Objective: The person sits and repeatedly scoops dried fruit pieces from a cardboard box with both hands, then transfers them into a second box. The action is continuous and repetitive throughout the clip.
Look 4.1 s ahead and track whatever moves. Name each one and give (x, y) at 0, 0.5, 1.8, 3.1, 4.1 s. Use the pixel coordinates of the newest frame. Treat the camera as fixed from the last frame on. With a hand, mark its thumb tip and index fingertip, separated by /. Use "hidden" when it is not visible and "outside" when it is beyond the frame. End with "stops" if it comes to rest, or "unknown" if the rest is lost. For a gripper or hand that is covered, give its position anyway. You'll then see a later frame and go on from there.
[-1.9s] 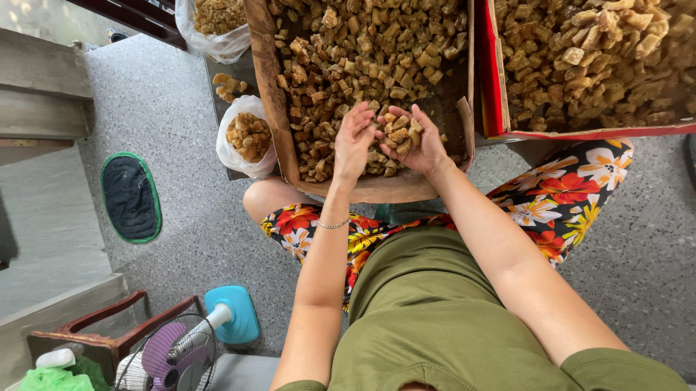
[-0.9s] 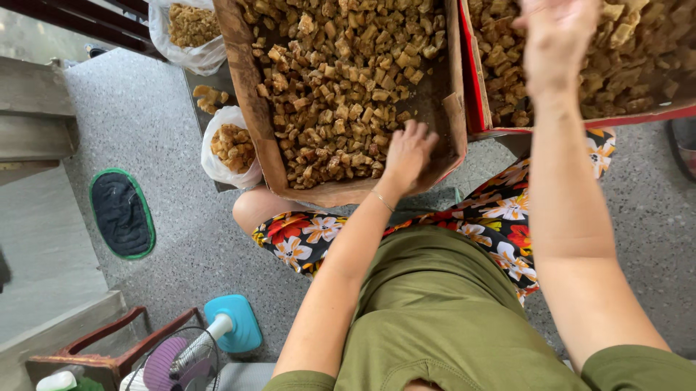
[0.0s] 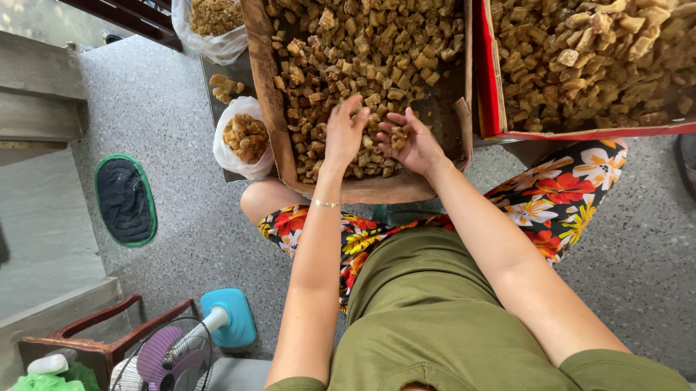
handful of dried fruit pieces: (398, 137) (412, 129) (398, 135) stops
left hand: (369, 112)/(361, 96) (368, 133)/(361, 112) (384, 125)/(386, 108) (368, 100)/(373, 94) (387, 126)/(381, 117)
right hand: (412, 107)/(391, 114) (431, 101)/(407, 103) (417, 101)/(391, 104) (423, 100)/(386, 104) (424, 100)/(390, 104)

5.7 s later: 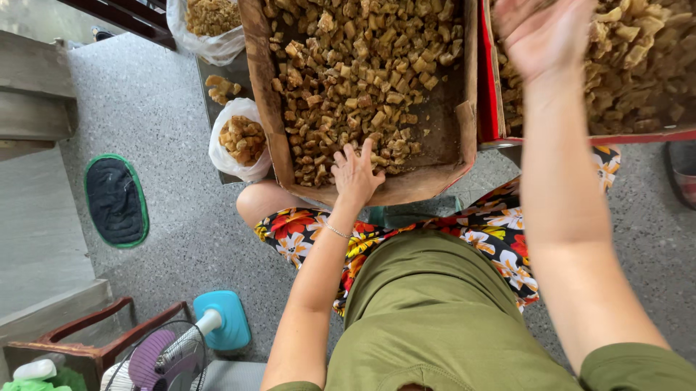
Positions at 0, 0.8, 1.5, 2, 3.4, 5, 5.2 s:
handful of dried fruit pieces: hidden (380, 136) (406, 134) (415, 133) (408, 135) (405, 135) (413, 133)
left hand: (381, 174)/(366, 140) (385, 150)/(385, 120) (383, 119)/(380, 102) (364, 143)/(362, 125) (376, 118)/(378, 117) (358, 126)/(355, 115) (347, 149)/(342, 140)

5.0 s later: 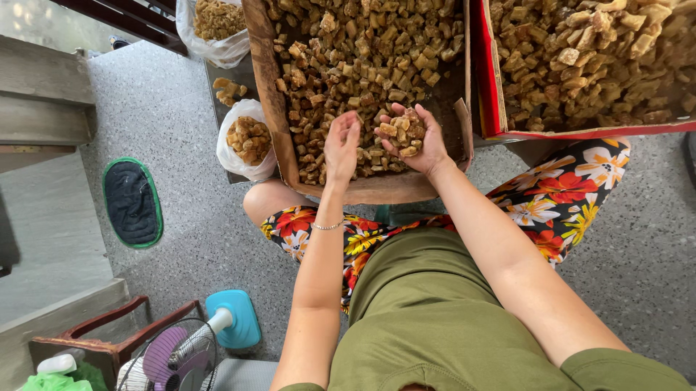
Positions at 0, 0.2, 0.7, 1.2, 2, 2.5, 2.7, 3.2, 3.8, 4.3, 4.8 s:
handful of dried fruit pieces: hidden hidden hidden hidden hidden (370, 141) (399, 135) (397, 141) (402, 140) (396, 150) (400, 153)
left hand: (357, 125)/(354, 113) (347, 148)/(342, 138) (349, 156)/(343, 144) (349, 153)/(335, 136) (356, 145)/(339, 128) (380, 143)/(369, 116) (375, 115)/(378, 104) (349, 114)/(353, 105) (343, 133)/(339, 125) (372, 133)/(378, 129) (375, 133)/(372, 127)

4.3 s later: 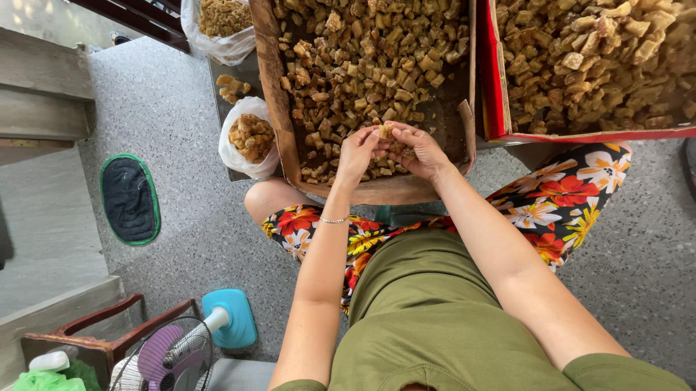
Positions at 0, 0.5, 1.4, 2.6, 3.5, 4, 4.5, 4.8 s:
handful of dried fruit pieces: (400, 148) (404, 151) (405, 137) (399, 151) (415, 131) (415, 130) (402, 140) (402, 137)
left hand: (377, 131)/(382, 127) (380, 131)/(377, 125) (350, 144)/(350, 126) (385, 141)/(382, 131) (343, 175)/(323, 152) (355, 144)/(358, 136) (365, 126)/(377, 135) (379, 124)/(389, 124)
right hand: (399, 128)/(389, 122) (397, 131)/(394, 127) (430, 107)/(398, 113) (397, 129)/(386, 127) (424, 109)/(408, 112) (430, 108)/(415, 107) (415, 117)/(401, 119) (413, 121)/(394, 120)

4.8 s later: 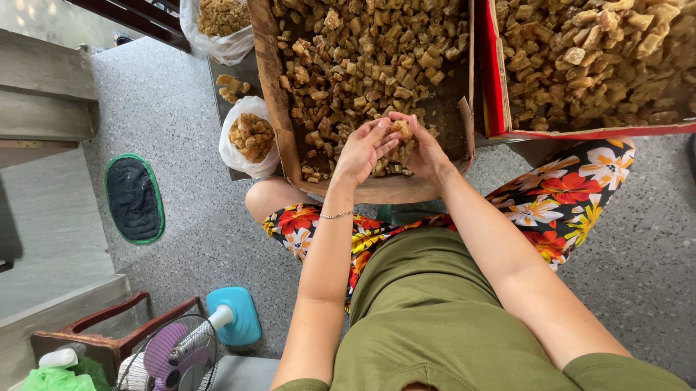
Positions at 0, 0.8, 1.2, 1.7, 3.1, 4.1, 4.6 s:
handful of dried fruit pieces: (401, 134) (410, 134) (485, 70) hidden hidden hidden hidden
left hand: (378, 121)/(389, 122) (386, 132)/(386, 109) (362, 139)/(359, 122) (428, 154)/(415, 130) (371, 101)/(377, 100) (357, 118)/(361, 112) (407, 122)/(417, 111)
right hand: (413, 118)/(394, 117) (422, 109)/(408, 107) (499, 46)/(485, 44) unknown

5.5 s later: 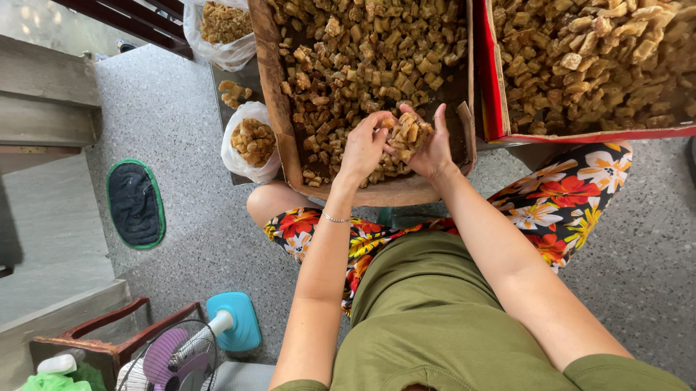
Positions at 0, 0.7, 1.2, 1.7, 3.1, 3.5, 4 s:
handful of dried fruit pieces: (408, 136) (414, 136) (505, 54) hidden hidden hidden hidden
handful of dried fruit pieces: hidden hidden hidden hidden (430, 118) (414, 125) (405, 139)
handful of dried fruit pieces: hidden hidden hidden hidden hidden (349, 146) (384, 136)
left hand: (386, 131)/(391, 116) (394, 169)/(381, 135) (392, 176)/(382, 152) (383, 156)/(375, 136) (388, 168)/(386, 151) (332, 127)/(352, 126) (394, 129)/(398, 112)
right hand: (447, 106)/(402, 107) (434, 107)/(406, 109) (535, 22)/(513, 29) outside (452, 97)/(434, 95) (437, 101)/(412, 100) (417, 106)/(387, 118)

